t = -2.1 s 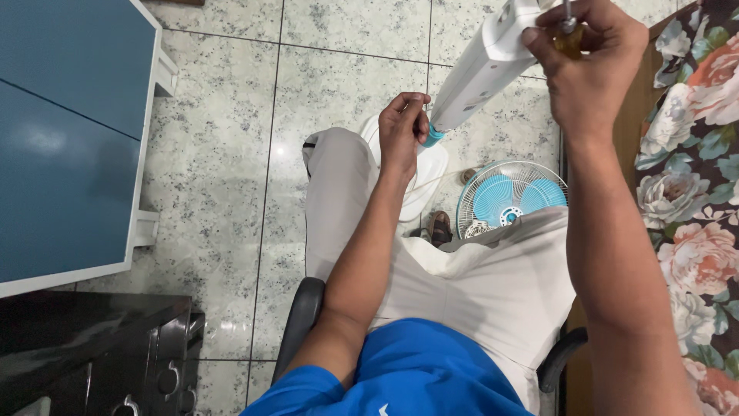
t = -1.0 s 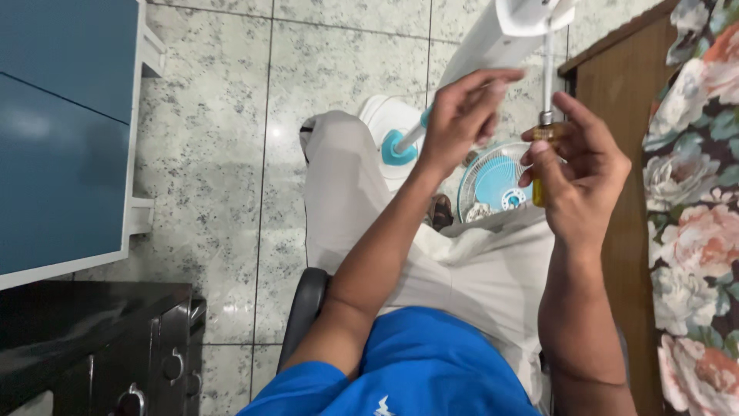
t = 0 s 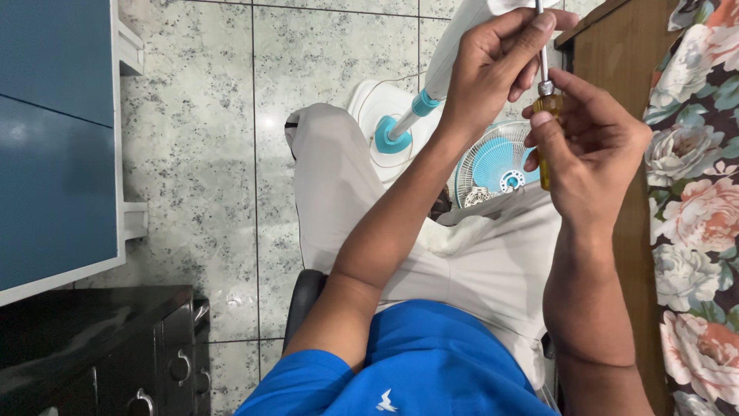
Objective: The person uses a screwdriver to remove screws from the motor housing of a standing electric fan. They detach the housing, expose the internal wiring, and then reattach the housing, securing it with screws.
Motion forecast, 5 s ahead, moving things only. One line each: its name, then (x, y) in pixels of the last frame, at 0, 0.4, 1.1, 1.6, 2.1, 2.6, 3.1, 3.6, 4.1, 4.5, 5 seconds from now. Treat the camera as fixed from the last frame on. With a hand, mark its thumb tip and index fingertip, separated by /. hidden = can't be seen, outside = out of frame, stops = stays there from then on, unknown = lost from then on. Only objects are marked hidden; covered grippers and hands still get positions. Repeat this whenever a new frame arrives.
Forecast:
yellow-handled screwdriver: (546, 92) (556, 86) (562, 87) (559, 89) (560, 96) (556, 92) (552, 89) (560, 89) (556, 83) (559, 86) (560, 79)
left hand: (544, 24)/(572, 28) (536, 12)/(551, 28) (544, 68)/(586, 80) (550, 70)/(570, 72) (566, 79)/(559, 92) (560, 84)/(564, 99) (548, 83)/(562, 99) (550, 82)/(582, 87) (533, 69)/(575, 67) (560, 66)/(555, 85) (553, 57)/(574, 67)
right hand: (538, 113)/(551, 80) (540, 148)/(597, 80) (584, 172)/(590, 156) (570, 178)/(586, 155) (557, 183)/(593, 152) (588, 177)/(577, 154) (597, 172)/(576, 154) (602, 161)/(557, 169) (606, 159)/(562, 168) (562, 159)/(582, 122) (580, 150)/(586, 111)

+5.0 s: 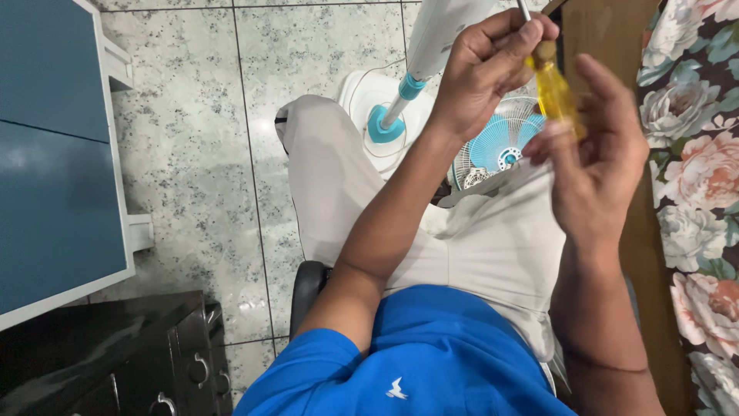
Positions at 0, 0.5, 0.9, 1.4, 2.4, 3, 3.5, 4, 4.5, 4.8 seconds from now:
yellow-handled screwdriver: (539, 49) (543, 40) (531, 41) (534, 37) (526, 35) (529, 26) (526, 23) (526, 23) (548, 32) (548, 34)
left hand: (531, 28)/(554, 37) (549, 48)/(556, 57) (519, 54)/(560, 48) (517, 53)/(562, 41) (506, 36)/(557, 26) (509, 29)/(546, 20) (510, 24)/(548, 20) (524, 16)/(538, 31) (480, 3)/outside (490, 13)/outside
right hand: (563, 117)/(568, 78) (573, 122)/(580, 80) (583, 110)/(555, 113) (582, 110)/(551, 134) (564, 112)/(549, 122) (577, 93)/(548, 112) (547, 108)/(549, 93) (533, 111)/(563, 75) (546, 84)/(570, 18) (545, 66)/(559, 9)

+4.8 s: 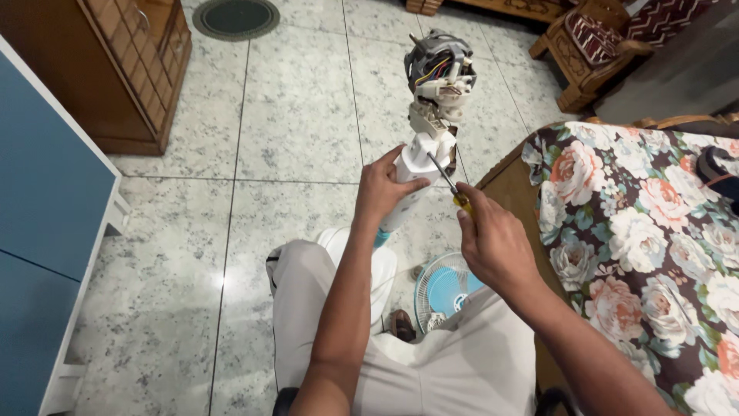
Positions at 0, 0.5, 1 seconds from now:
yellow-handled screwdriver: (458, 195) (456, 197) (489, 269)
left hand: (426, 184)/(403, 148) (426, 183)/(403, 154) (391, 164)/(401, 159)
right hand: (461, 212)/(461, 183) (459, 213)/(452, 190) (500, 290)/(486, 270)

